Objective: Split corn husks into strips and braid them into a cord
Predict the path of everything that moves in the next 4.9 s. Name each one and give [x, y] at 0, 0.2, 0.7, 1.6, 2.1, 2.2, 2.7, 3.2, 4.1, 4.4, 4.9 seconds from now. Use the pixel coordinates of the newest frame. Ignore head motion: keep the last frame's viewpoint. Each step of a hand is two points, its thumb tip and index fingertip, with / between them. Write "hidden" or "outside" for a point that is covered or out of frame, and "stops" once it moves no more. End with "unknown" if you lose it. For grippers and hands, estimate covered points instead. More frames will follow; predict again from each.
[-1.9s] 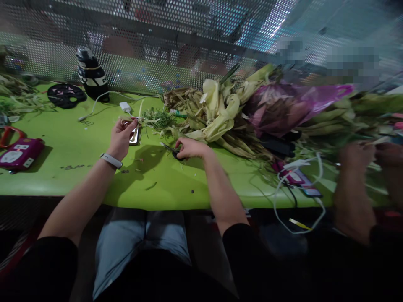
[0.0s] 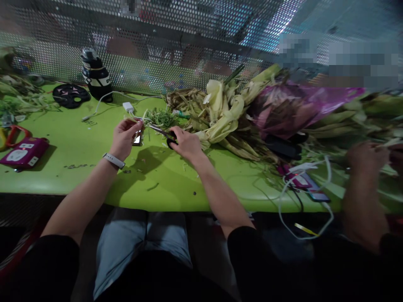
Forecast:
left hand: [143, 124]/[139, 122] [144, 125]/[140, 122] [145, 125]/[141, 122] [144, 124]/[138, 118] [147, 126]/[139, 115] [148, 126]/[139, 116] [150, 130]/[143, 118] [139, 121]/[134, 118] [149, 127]/[144, 123] [149, 127]/[143, 122] [146, 126]/[141, 123]
right hand: [171, 142]/[169, 132] [171, 142]/[169, 132] [168, 144]/[167, 133] [158, 149]/[162, 140] [156, 148]/[161, 139] [156, 147]/[161, 139] [156, 147]/[162, 139] [162, 138]/[168, 136] [157, 141]/[162, 142] stops

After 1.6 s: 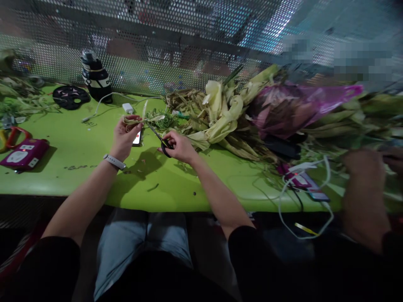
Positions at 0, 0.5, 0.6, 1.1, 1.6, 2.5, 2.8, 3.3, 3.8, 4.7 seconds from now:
black-handled scissors: [161, 139] [161, 139] [161, 139] [162, 139] [171, 135] [164, 138] [164, 138] [165, 139] [166, 146] [171, 151]
thin braided corn husk cord: [141, 121] [144, 121] [144, 121] [147, 124] [137, 119] [146, 125] [145, 125] [143, 123] [149, 128] [159, 138]
left hand: [144, 125]/[138, 119] [147, 127]/[139, 116] [148, 127]/[139, 117] [150, 131]/[143, 119] [140, 122]/[134, 119] [149, 128]/[144, 124] [149, 128]/[143, 123] [146, 127]/[141, 124] [149, 129]/[144, 125] [157, 137]/[152, 132]
right hand: [158, 149]/[162, 141] [157, 148]/[161, 140] [156, 148]/[161, 139] [156, 148]/[162, 140] [162, 139]/[168, 137] [157, 142]/[162, 142] [156, 142]/[163, 142] [156, 142]/[164, 140] [166, 153]/[168, 148] [164, 134]/[166, 138]

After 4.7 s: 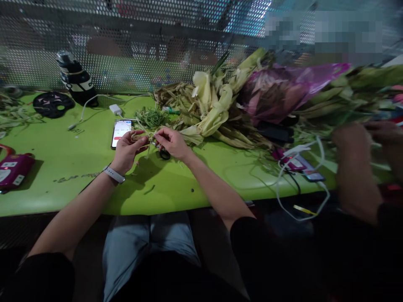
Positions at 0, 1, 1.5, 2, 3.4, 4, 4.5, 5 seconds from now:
black-handled scissors: [162, 152] [162, 152] [162, 152] [162, 152] [165, 148] [171, 132] [165, 137] [162, 138]
thin braided corn husk cord: [149, 139] [156, 141] [159, 139] [153, 136] [139, 132] [134, 128] [136, 129] [137, 127]
left hand: [147, 139]/[141, 134] [155, 149]/[157, 146] [157, 149]/[156, 145] [138, 135]/[140, 135] [137, 133]/[136, 134] [137, 131]/[136, 133] [141, 132]/[138, 134] [137, 133]/[138, 132]
right hand: [153, 135]/[156, 138] [155, 131]/[162, 137] [159, 128]/[166, 135] [161, 127]/[169, 134] [172, 157]/[176, 155] [176, 142]/[179, 134] [170, 145]/[173, 137] [167, 146]/[169, 139]

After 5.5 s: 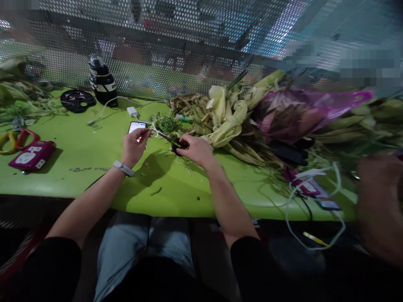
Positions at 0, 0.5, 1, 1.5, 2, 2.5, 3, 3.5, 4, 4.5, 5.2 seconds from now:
black-handled scissors: [172, 141] [174, 142] [172, 142] [178, 154] [178, 153] [181, 156] [181, 156] [181, 156] [181, 156] [181, 156] [177, 152]
thin braided corn husk cord: [151, 128] [152, 128] [150, 129] [152, 126] [159, 132] [164, 141] [163, 137] [168, 138] [166, 141] [158, 133] [148, 127]
left hand: [151, 133]/[152, 131] [149, 133]/[152, 132] [150, 134]/[151, 133] [150, 133]/[150, 129] [155, 138]/[156, 135] [161, 144]/[163, 142] [159, 141]/[159, 139] [164, 146]/[165, 142] [169, 147]/[165, 146] [158, 135]/[154, 135] [151, 131]/[149, 129]
right hand: [176, 149]/[179, 145] [178, 147]/[180, 145] [172, 150]/[174, 144] [179, 161]/[182, 155] [181, 159]/[185, 157] [162, 143]/[162, 145] [166, 150]/[166, 153] [171, 135]/[173, 139] [166, 141]/[165, 140] [176, 144]/[176, 144] [176, 161]/[179, 158]

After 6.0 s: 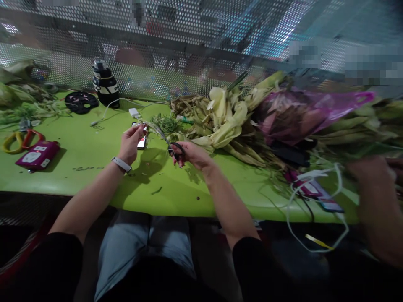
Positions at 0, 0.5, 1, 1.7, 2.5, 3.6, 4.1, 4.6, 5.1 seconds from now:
black-handled scissors: [169, 143] [162, 148] [164, 144] [166, 142] [165, 146] [164, 148] [164, 149] [175, 137] [172, 141]
thin braided corn husk cord: [144, 125] [146, 126] [154, 131] [157, 133] [143, 127] [147, 135] [147, 136] [148, 127] [145, 125]
left hand: [144, 127]/[145, 126] [147, 128]/[146, 130] [154, 132]/[152, 134] [156, 134]/[153, 136] [148, 128]/[145, 124] [154, 134]/[151, 129] [155, 134]/[152, 128] [149, 128]/[149, 127] [146, 126]/[145, 125]
right hand: [168, 147]/[173, 153] [155, 152]/[165, 153] [158, 149]/[167, 150] [160, 145]/[170, 149] [166, 151]/[168, 155] [162, 155]/[168, 156] [161, 159]/[167, 157] [173, 145]/[176, 148] [168, 145]/[173, 148]

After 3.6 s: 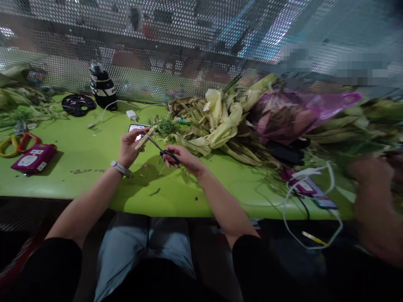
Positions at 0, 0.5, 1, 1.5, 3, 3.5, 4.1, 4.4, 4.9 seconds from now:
black-handled scissors: [161, 150] [161, 151] [172, 139] [170, 143] [168, 157] stops
thin braided corn husk cord: [145, 138] [145, 138] [146, 129] [143, 127] [165, 142] [166, 145] [165, 145] [166, 141] [164, 135]
left hand: [151, 136]/[148, 132] [153, 136]/[150, 131] [147, 131]/[147, 129] [144, 129]/[142, 127] [158, 144]/[160, 141] [165, 153]/[166, 150] [163, 150]/[166, 148] [163, 151]/[167, 141] [154, 135]/[155, 134]
right hand: [160, 156]/[166, 158] [158, 160]/[165, 159] [170, 146]/[174, 149] [165, 147]/[171, 149] [172, 139]/[169, 146] [166, 143]/[171, 145] [165, 143]/[169, 146] [170, 138]/[172, 140] [181, 131]/[182, 131]

